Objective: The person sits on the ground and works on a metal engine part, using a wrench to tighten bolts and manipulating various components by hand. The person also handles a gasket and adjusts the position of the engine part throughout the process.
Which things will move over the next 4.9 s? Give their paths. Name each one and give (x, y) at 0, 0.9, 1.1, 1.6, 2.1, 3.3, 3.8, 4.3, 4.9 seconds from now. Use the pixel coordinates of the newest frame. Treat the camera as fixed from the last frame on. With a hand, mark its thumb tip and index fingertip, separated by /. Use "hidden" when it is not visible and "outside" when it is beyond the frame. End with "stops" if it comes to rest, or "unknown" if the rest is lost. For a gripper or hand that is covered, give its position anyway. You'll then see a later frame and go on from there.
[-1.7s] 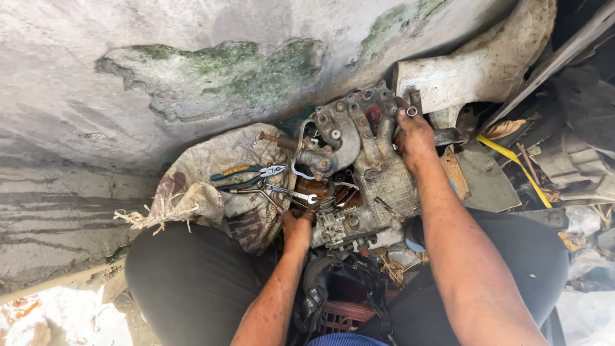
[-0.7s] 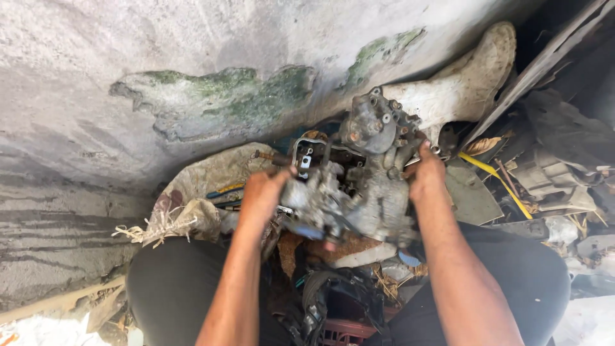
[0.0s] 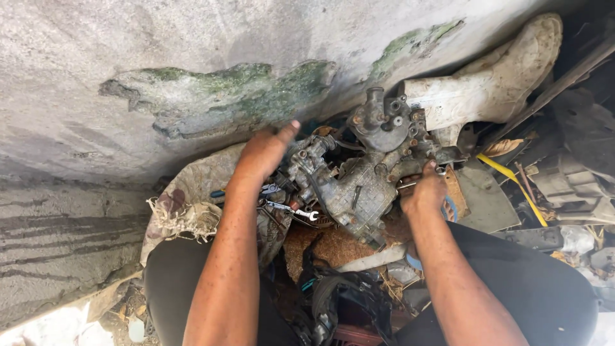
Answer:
grey metal intake manifold: (365, 170) (362, 179) (362, 177) (354, 182) (357, 191) (358, 192) (362, 189) (362, 193) (369, 192)
silver ring wrench: (415, 181) (442, 173) (439, 169) (433, 139) (417, 112) (428, 114) (429, 110) hidden hidden
left hand: (301, 123)/(287, 136) (296, 129)/(287, 139) (297, 130)/(286, 139) (299, 127)/(288, 133) (304, 127)/(291, 134) (307, 130)/(293, 132) (310, 129)/(293, 130) (310, 128)/(291, 129) (266, 191)/(280, 194)
right hand: (433, 162)/(424, 169) (428, 174)/(426, 170) (430, 171)/(433, 166) (436, 128)/(421, 124) (426, 91)/(421, 81) (436, 81)/(447, 79) (442, 78)/(453, 81) (363, 143)/(392, 102) (364, 132)/(392, 114)

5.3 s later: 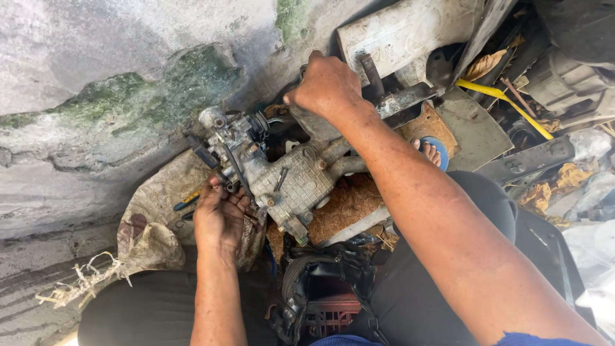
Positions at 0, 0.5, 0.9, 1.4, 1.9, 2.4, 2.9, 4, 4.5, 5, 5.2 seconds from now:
grey metal intake manifold: (300, 165) (300, 174) (302, 171) (257, 163) (301, 139) (298, 127) (295, 126) (296, 115) (300, 109) (295, 112) (300, 122)
silver ring wrench: hidden hidden hidden (263, 134) (312, 83) (296, 107) (299, 104) hidden hidden (314, 116) (324, 131)
black rubber hose: (236, 169) (240, 187) hidden hidden hidden (288, 186) (294, 190) (279, 194) (287, 192) (293, 200) (293, 204)
left hand: (219, 188)/(218, 179) (217, 196)/(219, 185) (226, 201)/(240, 200) (220, 196)/(228, 196) (239, 174)/(248, 165) (242, 157)/(282, 152) (246, 174)/(268, 178) (249, 135)/(246, 126) (243, 139)/(239, 132) (203, 103)/(206, 100) (202, 103)/(205, 103)
right hand: (282, 100)/(310, 80) (287, 114)/(313, 75) (282, 124)/(294, 104) (245, 151)/(264, 119) (277, 109)/(294, 68) (284, 114)/(287, 75) (283, 117)/(285, 76) (301, 122)/(303, 62) (286, 127)/(286, 78) (293, 143)/(282, 97) (306, 154)/(294, 106)

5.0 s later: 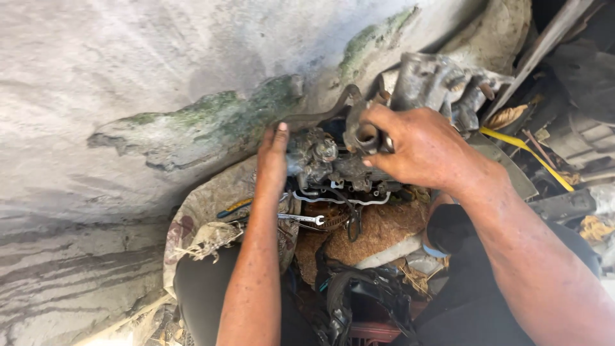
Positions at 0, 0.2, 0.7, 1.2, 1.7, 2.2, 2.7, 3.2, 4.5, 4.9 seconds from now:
grey metal intake manifold: (363, 139) (368, 148) (374, 154) (382, 134) (390, 124) (373, 124) (370, 124) (366, 128) (375, 120) (373, 125)
silver ring wrench: (388, 143) (395, 156) (403, 164) hidden hidden hidden hidden hidden hidden hidden
left hand: (282, 124)/(274, 122) (286, 124)/(275, 125) (317, 138)/(299, 135) (304, 142)/(294, 135) stops
right hand: (366, 164)/(362, 125) (375, 175)/(370, 133) (379, 182)/(372, 151) (361, 190)/(353, 174) (346, 163)/(346, 159) (339, 157)/(335, 157) (352, 163)/(347, 158) (353, 176)/(343, 155) (349, 157)/(346, 149) (355, 176)/(338, 156)

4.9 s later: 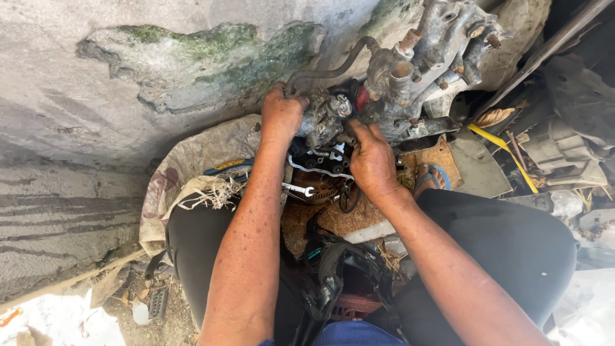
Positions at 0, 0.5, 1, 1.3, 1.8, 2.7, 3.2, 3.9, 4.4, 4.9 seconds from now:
grey metal intake manifold: (386, 94) (386, 91) (385, 94) (383, 94) (381, 99) (378, 103) (421, 103) (450, 125) (411, 108) (388, 109)
black rubber hose: (349, 195) (350, 192) (352, 193) (356, 191) (356, 187) (357, 183) (369, 174) (358, 177) (350, 178) (343, 192)
left hand: (309, 100)/(297, 92) (309, 100)/(297, 92) (307, 101)/(296, 92) (306, 100)/(296, 92) (304, 100)/(294, 92) (309, 99)/(300, 88) (321, 95)/(310, 77) (326, 98)/(306, 69) (315, 108)/(298, 92) (305, 117)/(291, 108)
right hand: (360, 144)/(346, 121) (356, 145)/(354, 116) (345, 148)/(354, 109) (348, 146)/(351, 108) (357, 152)/(355, 117) (441, 82)/(416, 96) (480, 83)/(462, 84) (488, 100)/(470, 106) (452, 99)/(439, 112) (441, 88)/(432, 110)

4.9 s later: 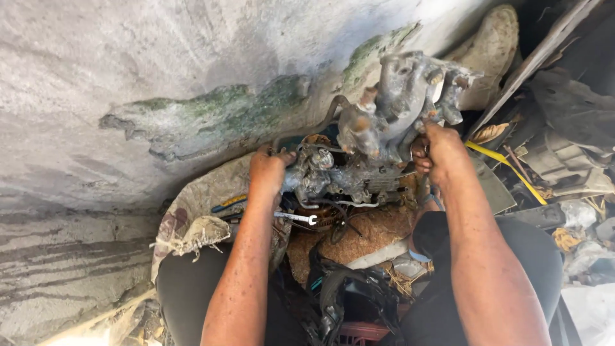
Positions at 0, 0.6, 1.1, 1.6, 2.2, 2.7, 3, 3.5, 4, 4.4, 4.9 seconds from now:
grey metal intake manifold: (375, 139) (367, 138) (362, 137) (361, 133) (367, 141) (365, 146) (365, 141) (354, 149) (359, 150) (365, 143) (359, 146)
black rubber hose: (340, 219) (336, 211) (336, 211) (336, 215) (337, 217) (367, 205) (417, 180) (352, 171) (357, 169) (383, 192) (383, 194)
left hand: (298, 152)/(286, 145) (290, 143)/(274, 136) (285, 137)/(282, 130) (281, 137)/(276, 130) (280, 136)/(275, 126) (281, 136)/(276, 128) (281, 136)/(275, 129) (281, 138)/(273, 131) (280, 138)/(279, 133) stops
right hand: (422, 117)/(416, 137) (394, 125)/(399, 139) (354, 141)/(354, 133) (321, 159)/(322, 159) (329, 251)/(334, 239) (408, 224)/(416, 218) (449, 192)/(442, 192) (345, 151)/(337, 157) (345, 136)/(326, 113) (369, 184)/(386, 175) (370, 168)/(384, 163)

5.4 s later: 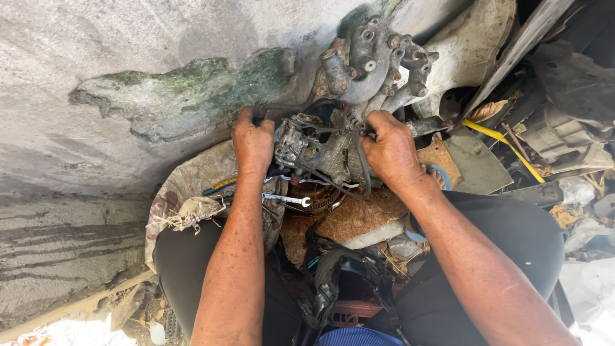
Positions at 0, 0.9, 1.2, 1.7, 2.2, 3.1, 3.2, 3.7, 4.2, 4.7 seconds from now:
grey metal intake manifold: (346, 120) (352, 121) (348, 120) (348, 123) (342, 120) (342, 123) (343, 125) (350, 131) (352, 148) (355, 146)
black rubber hose: (365, 178) (370, 176) (376, 175) (367, 167) (345, 154) (360, 140) (362, 145) (324, 162) (362, 201) (363, 177)
left hand: (269, 121)/(268, 114) (268, 120)/(266, 116) (270, 121)/(269, 115) (269, 123)/(268, 116) (268, 123)/(269, 116) (277, 116)/(275, 113) (275, 119)/(273, 115) (264, 135)/(266, 121) (269, 136)/(273, 124) (264, 133)/(269, 122)
right hand: (356, 137)/(364, 132) (371, 134)/(366, 117) (369, 134)/(357, 118) (365, 130)/(362, 112) (345, 120)/(341, 112) (355, 118)/(355, 113) (355, 121)/(355, 116) (350, 163)/(350, 156) (359, 175)/(360, 172) (421, 158)/(416, 166)

